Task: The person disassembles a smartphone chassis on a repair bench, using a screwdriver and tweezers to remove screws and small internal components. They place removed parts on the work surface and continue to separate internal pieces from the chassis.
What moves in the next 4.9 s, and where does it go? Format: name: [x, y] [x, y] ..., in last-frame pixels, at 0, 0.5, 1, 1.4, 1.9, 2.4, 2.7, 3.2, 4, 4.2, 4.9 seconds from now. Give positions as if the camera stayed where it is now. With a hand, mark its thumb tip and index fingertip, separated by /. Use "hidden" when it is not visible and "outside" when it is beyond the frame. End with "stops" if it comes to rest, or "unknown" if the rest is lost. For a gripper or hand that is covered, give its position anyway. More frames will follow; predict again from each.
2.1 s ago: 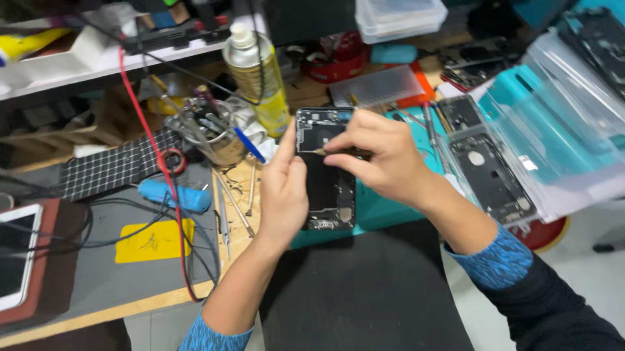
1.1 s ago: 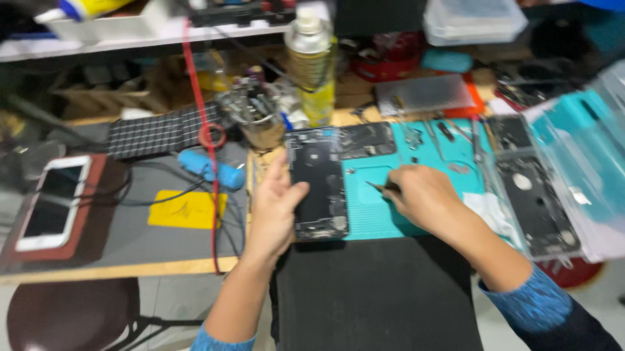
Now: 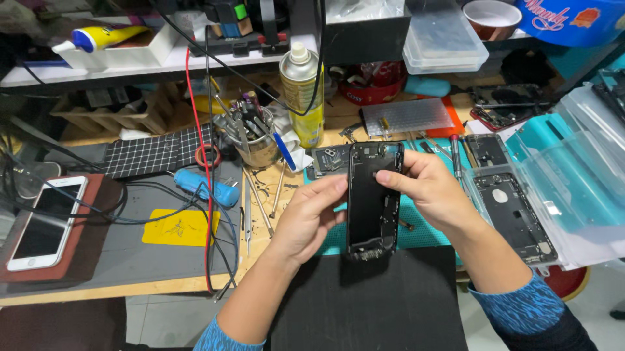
black smartphone chassis: [374, 200] [359, 203] [351, 202] [353, 210] [352, 215] [347, 208] [342, 199] [363, 163] [364, 163] [359, 161] [351, 165]
left hand: [341, 182]/[358, 177] [324, 189]/[341, 186] [312, 177]/[336, 179] [307, 173]/[320, 173] [310, 178]/[320, 178] [305, 171]/[313, 169] [300, 170]/[312, 167] [324, 214]/[339, 201] [334, 233]/[344, 218] [325, 225]/[335, 214] [319, 210]/[322, 209]
right hand: [380, 176]/[372, 168] [364, 181]/[358, 171] [354, 181]/[348, 172] [356, 186]/[348, 177] [354, 187]/[347, 181] [351, 184]/[344, 175] [344, 182]/[338, 168] [374, 140]/[371, 130] [372, 135]/[365, 122] [368, 135]/[362, 120] [353, 152]/[355, 132]

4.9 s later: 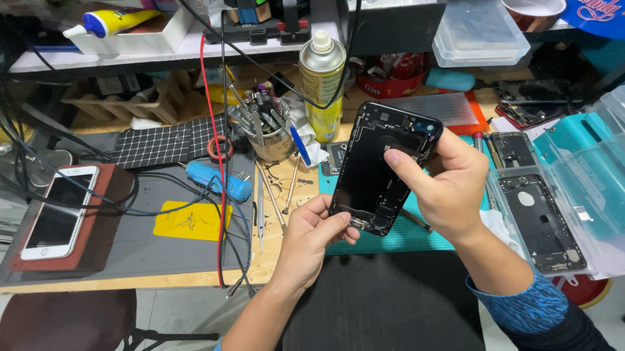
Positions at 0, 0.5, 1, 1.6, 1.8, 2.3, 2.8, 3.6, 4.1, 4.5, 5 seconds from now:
black smartphone chassis: [385, 169] [380, 169] [359, 152] [389, 132] [385, 136] [378, 139] [334, 145] [371, 183] [354, 160] [360, 190] [351, 211]
left hand: [346, 213]/[350, 212] [342, 210]/[347, 207] [309, 178]/[303, 158] [382, 179]/[355, 97] [380, 185]/[353, 106] [376, 191]/[349, 115] [340, 165]/[351, 121] [295, 166]/[353, 156] [334, 179]/[337, 160] [338, 186]/[340, 168] [336, 183]/[332, 171]
right hand: [390, 155]/[394, 133] [385, 160]/[391, 139] [391, 148]/[388, 138] [403, 132]/[374, 135] [442, 114]/[394, 113] [452, 114]/[401, 117] [398, 149]/[373, 141] [417, 167]/[405, 137] [397, 153]/[385, 154] [383, 163]/[375, 157] [372, 184]/[363, 176]

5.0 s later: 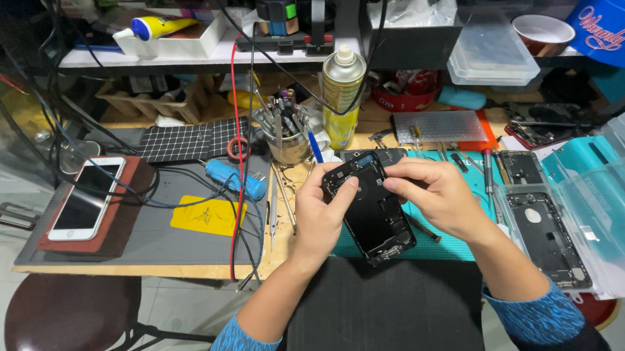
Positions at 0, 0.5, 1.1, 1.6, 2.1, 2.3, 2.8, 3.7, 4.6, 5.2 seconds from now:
black smartphone chassis: [368, 209] [365, 203] [394, 198] [393, 209] [384, 166] [382, 169] [380, 169] [344, 167] [332, 192] [363, 189]
brass precision screwdriver: [420, 227] [420, 227] [420, 227] [420, 227] [420, 227] [420, 227] [414, 220] [407, 211] [408, 190] [389, 207]
left hand: [356, 181]/[352, 171] [355, 186]/[362, 179] [290, 180]/[365, 172] [357, 200]/[376, 195] [347, 190]/[363, 175] [351, 196]/[365, 182] [352, 196]/[362, 183] [325, 198]/[335, 183] [312, 221]/[316, 203] [336, 215]/[332, 180]
right hand: [389, 184]/[381, 178] [388, 172]/[378, 168] [402, 172]/[392, 178] [420, 134]/[402, 133] [399, 178]/[393, 176] [396, 180]/[390, 178] [393, 183]/[389, 184] [412, 218]/[408, 211] [404, 194]/[401, 186] [390, 216]/[386, 202]

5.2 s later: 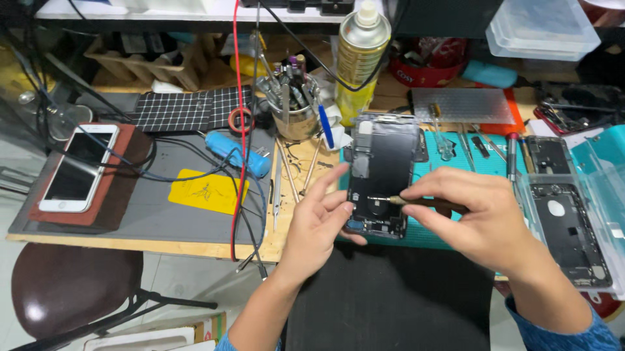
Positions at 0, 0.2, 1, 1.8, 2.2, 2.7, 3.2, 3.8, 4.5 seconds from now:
black smartphone chassis: [382, 176] [384, 180] [389, 185] [392, 182] stops
brass precision screwdriver: [415, 202] [414, 203] [405, 213] [409, 212] [410, 211] [411, 212] [412, 212] stops
left hand: [350, 205]/[347, 164] [350, 210]/[351, 174] [359, 218]/[357, 208] [362, 218]/[360, 209] [364, 217]/[362, 210] [366, 216]/[364, 208] [366, 213]/[363, 207] [368, 212]/[365, 206] [358, 208]/[358, 173]
right hand: [413, 211]/[410, 194] [412, 214]/[407, 197] [401, 223]/[396, 210] [404, 223]/[401, 208] [407, 222]/[403, 209] [409, 221]/[406, 208] [410, 221]/[407, 208] [409, 221]/[405, 208] [415, 220]/[413, 203]

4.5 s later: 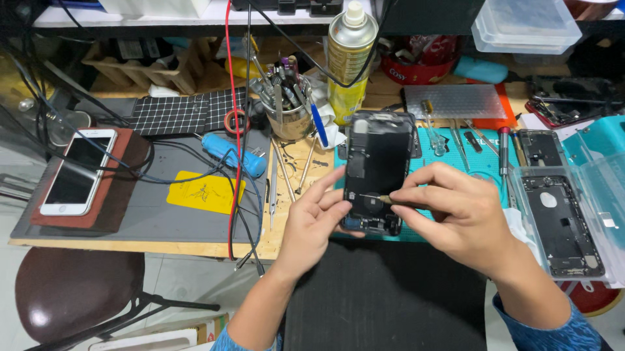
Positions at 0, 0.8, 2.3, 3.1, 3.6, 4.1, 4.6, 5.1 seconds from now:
black smartphone chassis: [378, 173] [368, 165] [377, 165] [371, 165] [370, 168] [365, 165] [365, 166] [347, 160]
brass precision screwdriver: [400, 201] [367, 194] [368, 190] [353, 189] [354, 189] [349, 187] [352, 189] [409, 172]
left hand: [346, 202]/[346, 168] [336, 193]/[345, 171] [339, 195]/[348, 170] [333, 188]/[337, 166] [334, 187]/[340, 166] [330, 187]/[331, 167] [328, 186]/[332, 165] [321, 177]/[325, 159]
right hand: [399, 211]/[397, 195] [372, 205]/[371, 194] [370, 202]/[368, 188] [353, 196]/[356, 184] [352, 197]/[353, 183] [349, 200]/[349, 183] [350, 200]/[350, 186] [396, 175]/[399, 163]

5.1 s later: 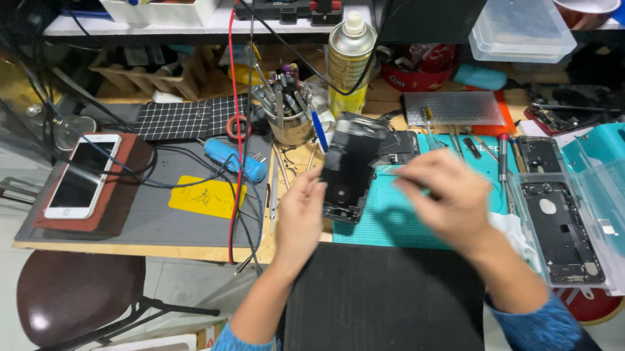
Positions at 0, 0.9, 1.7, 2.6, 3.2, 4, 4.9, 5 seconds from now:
black smartphone chassis: [350, 168] [332, 168] [362, 184] [366, 184] [368, 184] stops
brass precision screwdriver: [410, 179] [411, 186] [400, 206] [393, 211] stops
left hand: [323, 184]/[328, 167] [313, 201]/[305, 163] [346, 214]/[343, 197] [348, 215]/[346, 203] stops
right hand: [398, 182]/[401, 171] [406, 190]/[405, 181] [391, 212]/[389, 200] [386, 213]/[380, 205] stops

